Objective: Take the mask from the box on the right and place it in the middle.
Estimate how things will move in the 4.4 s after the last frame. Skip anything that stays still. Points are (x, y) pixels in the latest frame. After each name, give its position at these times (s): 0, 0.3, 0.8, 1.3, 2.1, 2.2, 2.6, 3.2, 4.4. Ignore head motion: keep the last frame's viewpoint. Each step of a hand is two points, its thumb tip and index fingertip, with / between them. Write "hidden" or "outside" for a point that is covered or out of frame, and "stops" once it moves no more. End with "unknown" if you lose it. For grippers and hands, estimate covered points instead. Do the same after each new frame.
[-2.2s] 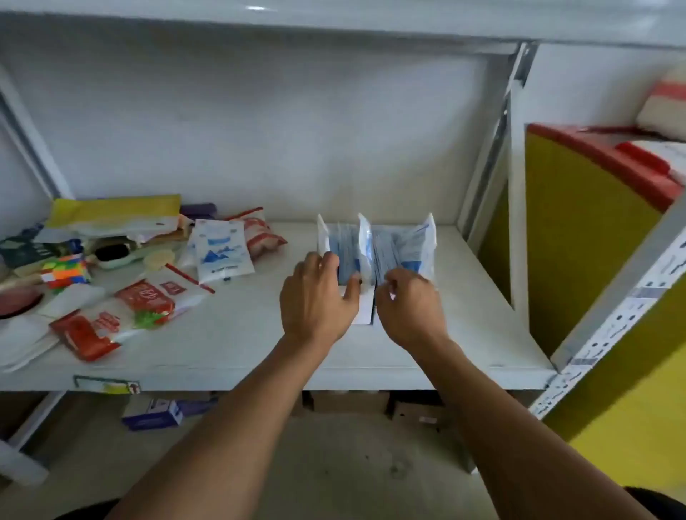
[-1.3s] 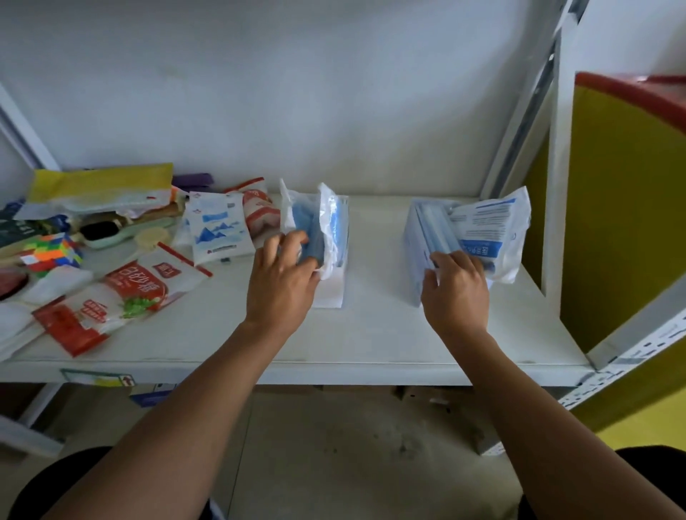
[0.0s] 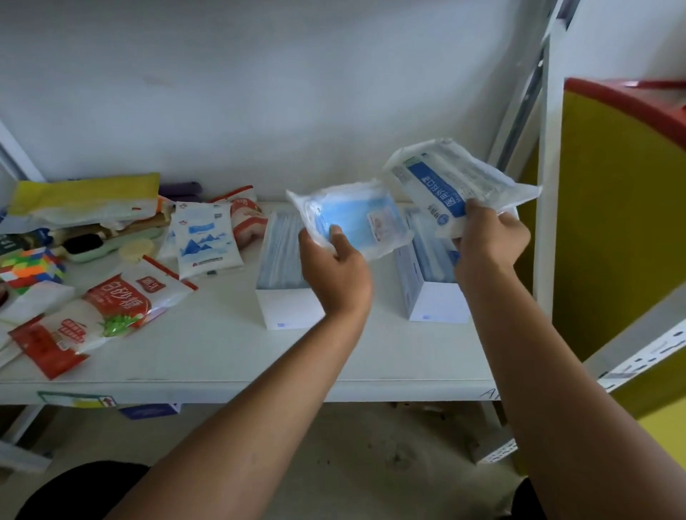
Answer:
white cardboard mask box: (434, 279) (434, 279) (434, 279) (434, 279) (434, 279) (434, 279) (434, 279) (434, 279) (435, 264)
sealed plastic pack of blue masks: (352, 219) (363, 269) (361, 288) (344, 305) (382, 300) (382, 300) hidden hidden hidden
sealed mask pack with blue label: (456, 184) (425, 206) (387, 243) (364, 261) (351, 256) (353, 257) (345, 281) hidden hidden
sealed mask pack with white tag: (444, 278) (444, 278) (444, 278) (444, 278) (469, 227) (468, 204) (365, 252) (376, 253) (376, 253)
left hand: (326, 226)/(317, 221) (379, 277)/(381, 289) (375, 307)/(389, 326) (367, 310)/(369, 322) (361, 294)/(358, 272) (360, 295)/(362, 278) (367, 314)/(363, 319) (334, 282)/(331, 277) (377, 272)/(373, 272)
right hand: (469, 197)/(481, 193) (440, 219)/(455, 212) (402, 250)/(399, 256) (375, 279)/(377, 284) (477, 248)/(491, 225) (481, 217)/(486, 197) (390, 291)/(373, 273) (417, 280)/(419, 267) (433, 262)/(459, 260)

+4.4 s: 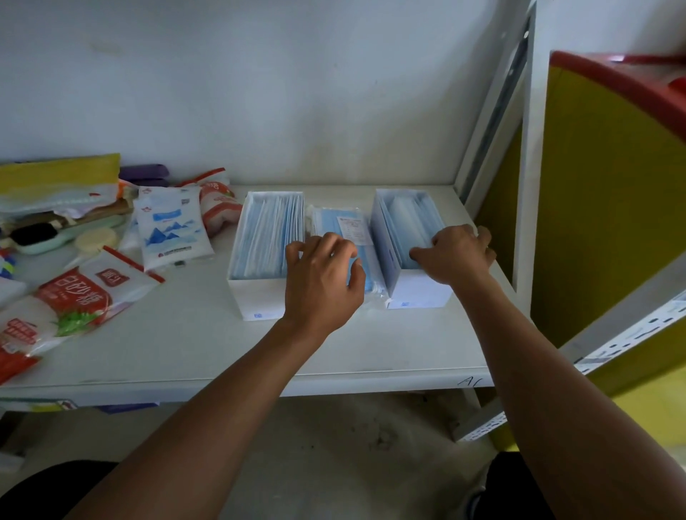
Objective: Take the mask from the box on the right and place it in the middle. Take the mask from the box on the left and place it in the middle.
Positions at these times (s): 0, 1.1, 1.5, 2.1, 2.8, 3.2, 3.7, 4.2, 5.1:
white cardboard mask box: (412, 254) (415, 252) (443, 236) (442, 248) (502, 227) (486, 237) (492, 257) stops
stack of individually wrapped blue masks: (412, 227) (412, 227) (428, 237) (405, 249) (418, 254) (412, 262) stops
left hand: (353, 262)/(349, 262) (398, 255)/(386, 268) (406, 285)/(423, 282) (412, 320)/(410, 250) (386, 297)/(402, 270) (419, 316)/(414, 264) (359, 241)/(354, 231) (298, 246)/(237, 226) (293, 253)/(237, 238)
right hand: (413, 249)/(440, 246) (448, 233)/(439, 248) (474, 238)/(474, 250) (466, 241)/(471, 251) (516, 223)/(527, 234) (536, 255)/(505, 261) (423, 286)/(416, 285) (296, 254)/(287, 265) (299, 248)/(291, 249)

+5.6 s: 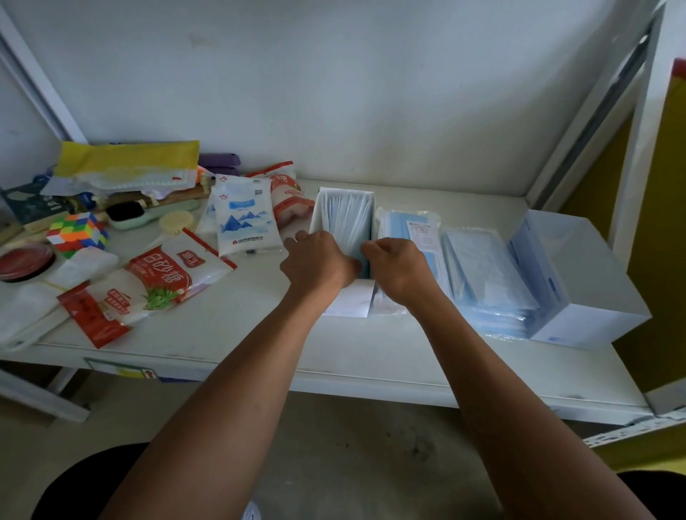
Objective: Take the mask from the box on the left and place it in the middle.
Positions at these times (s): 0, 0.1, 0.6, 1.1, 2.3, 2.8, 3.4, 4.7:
white cardboard mask box: (344, 264) (344, 265) (315, 261) (311, 243) (292, 249) stops
stack of individually wrapped blue masks: (488, 279) (488, 279) (488, 279) (488, 279) (488, 279) (491, 268) (515, 249) (563, 230)
thick stack of individually wrapped masks: (346, 225) (350, 218) (402, 208) (433, 216) (371, 253) stops
left hand: (359, 259)/(319, 242) (358, 254)/(322, 238) (391, 262)/(380, 240) (286, 248)/(273, 234) (338, 244)/(329, 221) (459, 285)/(457, 269) (452, 287)/(445, 284) (548, 182)/(526, 212)
right hand: (367, 243)/(369, 267) (356, 231)/(361, 264) (363, 225)/(381, 237) (409, 218)/(420, 224) (422, 195)/(421, 203) (472, 340)/(478, 271) (521, 281)/(527, 268) (556, 262)/(564, 232)

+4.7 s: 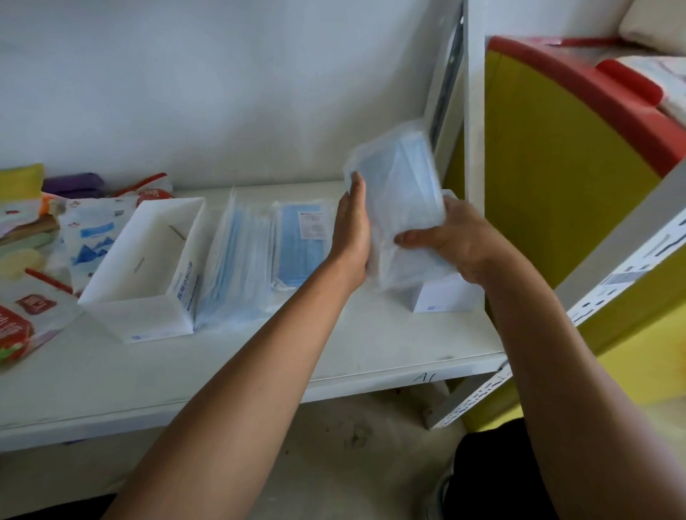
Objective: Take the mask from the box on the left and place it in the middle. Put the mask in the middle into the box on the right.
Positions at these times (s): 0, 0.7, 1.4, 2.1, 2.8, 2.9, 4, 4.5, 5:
white cardboard mask box: (148, 271) (148, 271) (148, 271) (148, 271) (148, 271) (148, 271) (148, 271) (163, 270) (212, 292)
white cardboard mask box: (447, 276) (436, 271) (411, 264) (395, 254) stops
stack of individually wrapped blue masks: (399, 206) (431, 202) (405, 237) (376, 234) stops
thick stack of individually wrapped masks: (234, 263) (234, 263) (234, 263) (234, 263) (236, 242) (236, 243) (247, 222) (243, 193) (205, 227)
left hand: (372, 162)/(377, 193) (422, 265)/(401, 247) (394, 252)/(376, 228) (268, 328)/(243, 235) (233, 288)/(231, 259) (235, 285)/(234, 261) (238, 204)/(242, 228) (121, 255)/(125, 269) (166, 261)/(175, 279)
right hand: (386, 239)/(406, 207) (439, 242)/(460, 216) (410, 225)/(419, 234) (282, 257)/(281, 239) (293, 261)/(294, 265) (290, 256)/(293, 269) (232, 250)/(246, 225) (219, 216)/(239, 209) (208, 261)/(244, 225)

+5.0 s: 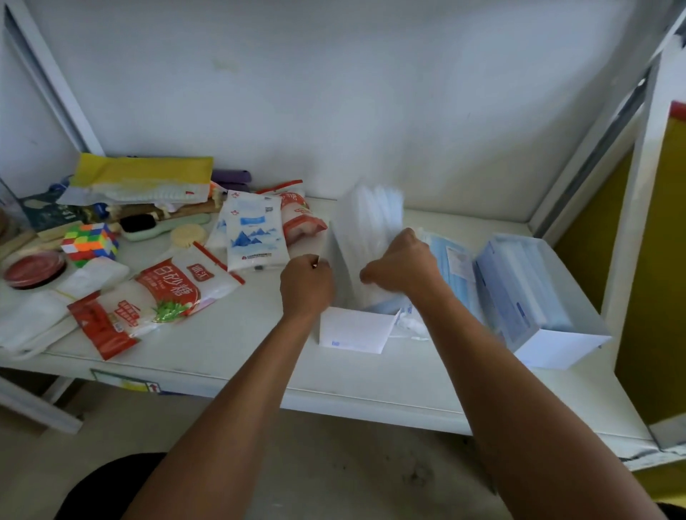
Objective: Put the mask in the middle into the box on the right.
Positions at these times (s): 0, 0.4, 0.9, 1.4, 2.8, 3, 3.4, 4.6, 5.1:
white cardboard mask box: (359, 300) (358, 301) (363, 295) (371, 286) stops
thick stack of individually wrapped masks: (368, 241) (357, 249) (361, 256) (376, 255) (371, 261) (388, 264) stops
left hand: (318, 263)/(327, 280) (321, 256)/(322, 258) (366, 245)/(344, 261) (358, 243)/(344, 251) (346, 228)/(338, 251) (355, 234)/(342, 222) (351, 253)/(363, 239) (465, 327)/(464, 323) (454, 326)/(455, 325)
right hand: (363, 271)/(394, 245) (359, 280)/(386, 253) (378, 252)/(393, 267) (392, 268)/(393, 258) (382, 264)/(384, 261) (431, 256)/(431, 247) (508, 305)/(504, 278) (515, 299)/(519, 300) (526, 293)/(530, 308)

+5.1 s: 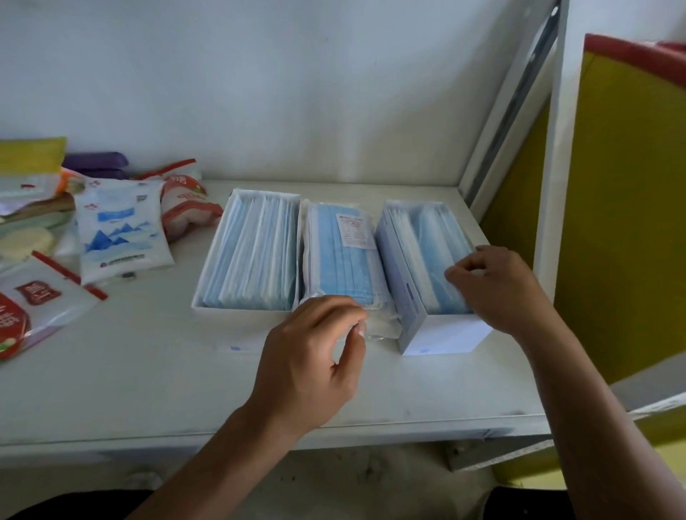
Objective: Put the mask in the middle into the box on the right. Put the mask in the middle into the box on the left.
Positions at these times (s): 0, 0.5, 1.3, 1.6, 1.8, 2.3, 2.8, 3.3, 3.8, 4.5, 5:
handful of wrapped white and blue masks: hidden hidden (379, 222) (360, 238) (371, 251) (362, 246) (367, 238) (373, 216) (354, 247) (337, 244) (347, 252)
left hand: (356, 323)/(360, 321) (363, 336)/(367, 332) (371, 295)/(380, 276) (354, 297)/(358, 275) (348, 293)/(364, 280) (345, 291)/(334, 273) (312, 278)/(321, 260) (313, 261)/(320, 245) (340, 288)/(345, 282) (348, 299)/(338, 278) (330, 287)/(340, 274)
right hand: (447, 266)/(452, 283) (425, 274)/(435, 278) (425, 249)/(414, 265) (367, 286)/(374, 265) (366, 286)/(386, 260) (393, 273)/(409, 261) (419, 260)/(429, 250) (481, 224)/(502, 210) (468, 222)/(424, 230) (391, 270)/(410, 235) (396, 278)/(405, 249)

